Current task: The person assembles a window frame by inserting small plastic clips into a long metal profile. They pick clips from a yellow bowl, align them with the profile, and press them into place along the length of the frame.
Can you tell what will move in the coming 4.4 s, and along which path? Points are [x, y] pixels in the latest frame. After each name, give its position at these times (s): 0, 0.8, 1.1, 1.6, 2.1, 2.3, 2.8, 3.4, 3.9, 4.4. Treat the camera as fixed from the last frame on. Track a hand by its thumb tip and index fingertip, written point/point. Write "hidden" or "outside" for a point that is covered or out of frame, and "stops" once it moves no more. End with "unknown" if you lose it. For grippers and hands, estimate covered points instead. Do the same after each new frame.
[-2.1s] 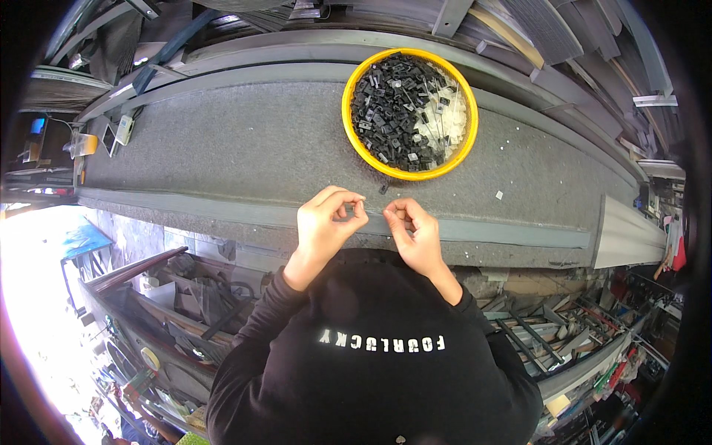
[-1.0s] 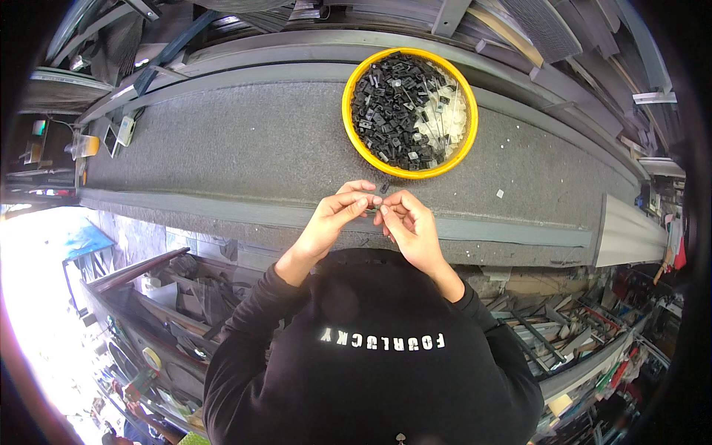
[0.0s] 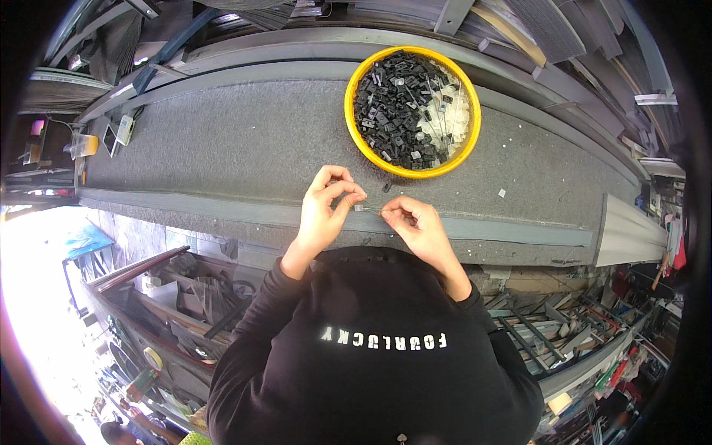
small clear plastic clip: [359, 208] [354, 207] [352, 206] [355, 207] [387, 196] [390, 195] [384, 197] stops
left hand: [360, 197]/[358, 194] [395, 229]/[394, 188] [355, 196]/[361, 178] [350, 200]/[353, 193] [376, 200]/[380, 190] [381, 204]/[382, 194] [384, 207]/[388, 188] [370, 197]/[377, 202] stops
right hand: [383, 214]/[382, 213] [401, 202]/[391, 199] [400, 201]/[392, 200] [384, 211]/[381, 205] [394, 204]/[395, 185] [397, 200]/[397, 188] [393, 193]/[390, 201] [390, 196]/[382, 204] [397, 198]/[382, 197] [397, 201]/[384, 199]

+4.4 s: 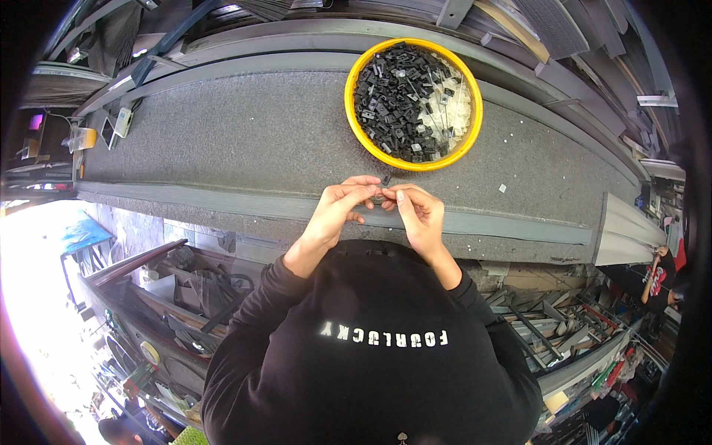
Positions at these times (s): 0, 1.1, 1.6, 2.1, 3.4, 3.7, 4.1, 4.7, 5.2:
small clear plastic clip: [380, 190] [377, 186] [378, 186] hidden hidden hidden hidden [360, 196] [360, 196]
left hand: [371, 192]/[380, 193] [366, 186]/[375, 190] [371, 191]/[377, 187] [381, 196]/[382, 189] [371, 196]/[370, 190] [371, 192]/[372, 193] [367, 210]/[349, 191] [303, 247]/[293, 231] [334, 236]/[339, 226]
right hand: [397, 194]/[384, 192] [383, 198]/[383, 189] [384, 199]/[385, 190] [391, 199]/[389, 190] [376, 195]/[374, 198] [379, 199]/[374, 197] [399, 199]/[413, 200] [299, 302]/[320, 291] [373, 236]/[382, 240]

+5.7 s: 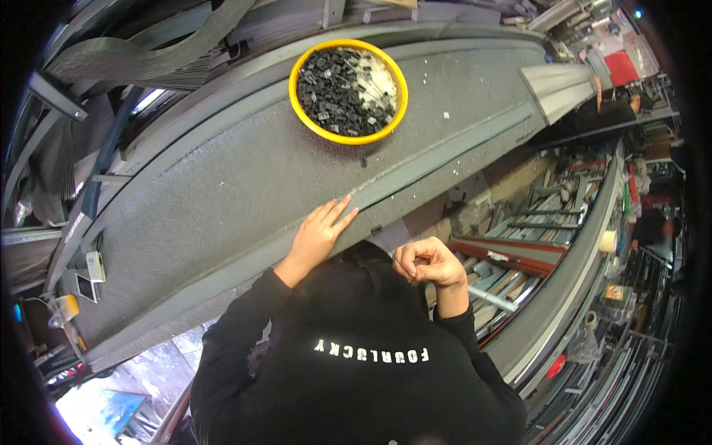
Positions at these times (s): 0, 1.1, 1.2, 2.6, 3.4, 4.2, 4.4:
small clear plastic clip: [353, 190] hidden hidden hidden [354, 200] [362, 210] [362, 209]
long grey profile strip: [356, 200] [369, 199] [371, 198] [382, 202] [362, 202] stops
left hand: [340, 227]/[356, 208] [344, 220]/[342, 218] [344, 219]/[340, 217] [354, 218]/[343, 210] [347, 210]/[343, 207] [362, 201]/[348, 201] [364, 209]/[351, 207]
right hand: [413, 281]/[414, 276] [362, 217]/[367, 213] [360, 216]/[366, 213] [359, 213]/[358, 218] [366, 198]/[356, 204] [368, 208]/[364, 210] [370, 208]/[365, 210]

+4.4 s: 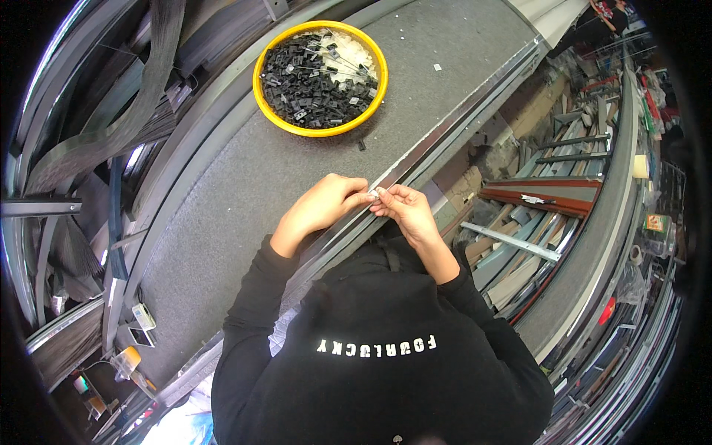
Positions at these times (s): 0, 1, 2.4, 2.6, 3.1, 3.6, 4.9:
small clear plastic clip: [373, 195] [377, 203] [365, 195] [377, 195] [379, 207] [379, 212] [373, 196]
left hand: [373, 197]/[360, 197] [376, 214]/[362, 209] [367, 198]/[360, 203] [376, 203]/[362, 210] [385, 220]/[369, 210] [386, 225]/[375, 209] [371, 197]/[355, 205]

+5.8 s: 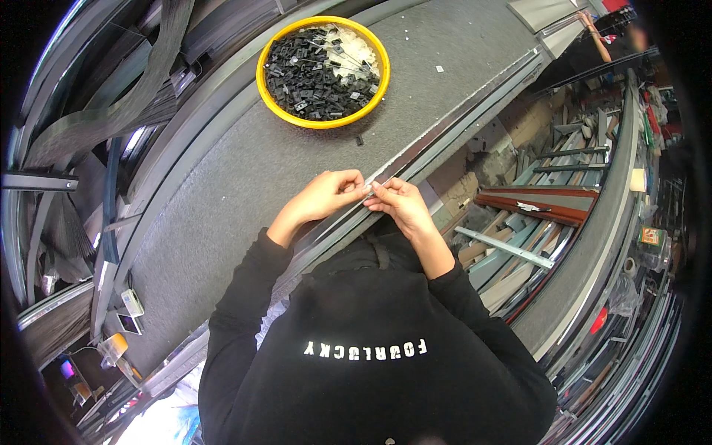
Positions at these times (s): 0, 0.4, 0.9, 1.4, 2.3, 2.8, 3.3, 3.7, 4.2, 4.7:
small clear plastic clip: [370, 188] [375, 194] [360, 175] [355, 173] [357, 175] stops
thin metal needle: [385, 184] [389, 189] [378, 166] hidden hidden hidden hidden hidden hidden hidden
left hand: [367, 190]/[355, 196] [373, 204]/[359, 199] [356, 189]/[352, 170] [351, 183]/[349, 179] [350, 182]/[344, 179] [352, 183]/[346, 182] [352, 182]/[346, 181] [353, 183]/[348, 183] [353, 181]/[348, 179] [353, 193]/[347, 189]
right hand: [374, 184]/[372, 188] [377, 195]/[376, 192] [376, 176]/[378, 169] [363, 172]/[361, 168] [368, 168]/[366, 157] [367, 172]/[370, 166] [367, 174]/[371, 167] [369, 173]/[370, 166] [367, 172]/[372, 165] [378, 177]/[379, 170]

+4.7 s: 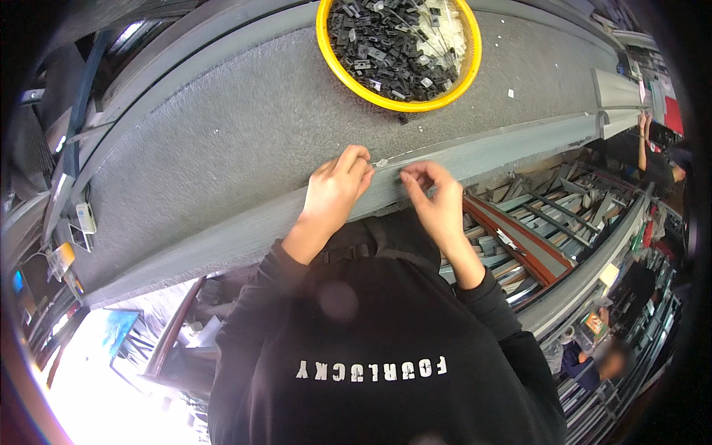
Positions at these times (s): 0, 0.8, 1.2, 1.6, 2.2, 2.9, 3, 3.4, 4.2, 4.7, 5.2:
small clear plastic clip: [382, 164] [370, 176] [374, 177] [367, 175] [380, 175] [366, 170] [366, 170] hidden hidden hidden hidden
long grey profile strip: [384, 184] [373, 185] [379, 187] [375, 184] [377, 184] [362, 186] [369, 184] [361, 193] [221, 237] [202, 254] [195, 251]
thin metal needle: hidden hidden hidden hidden hidden [399, 213] [400, 213] hidden hidden [179, 271] [193, 277]
left hand: [367, 177]/[364, 171] [367, 180]/[367, 174] [371, 188]/[370, 180] [369, 190]/[370, 182] [371, 184]/[375, 168] [348, 206]/[346, 174] [348, 206]/[344, 176] [320, 226]/[302, 197] [162, 273]/[142, 258] [185, 267]/[167, 255] [164, 270]/[152, 254]
right hand: [403, 173]/[407, 166] [380, 176]/[376, 181] [378, 175]/[376, 181] [373, 169]/[376, 172] [405, 171]/[384, 172] [399, 219]/[402, 217] [405, 220]/[406, 217] [455, 43]/[464, 40] [395, 84]/[393, 73] [184, 290]/[186, 287] [199, 295]/[204, 292]

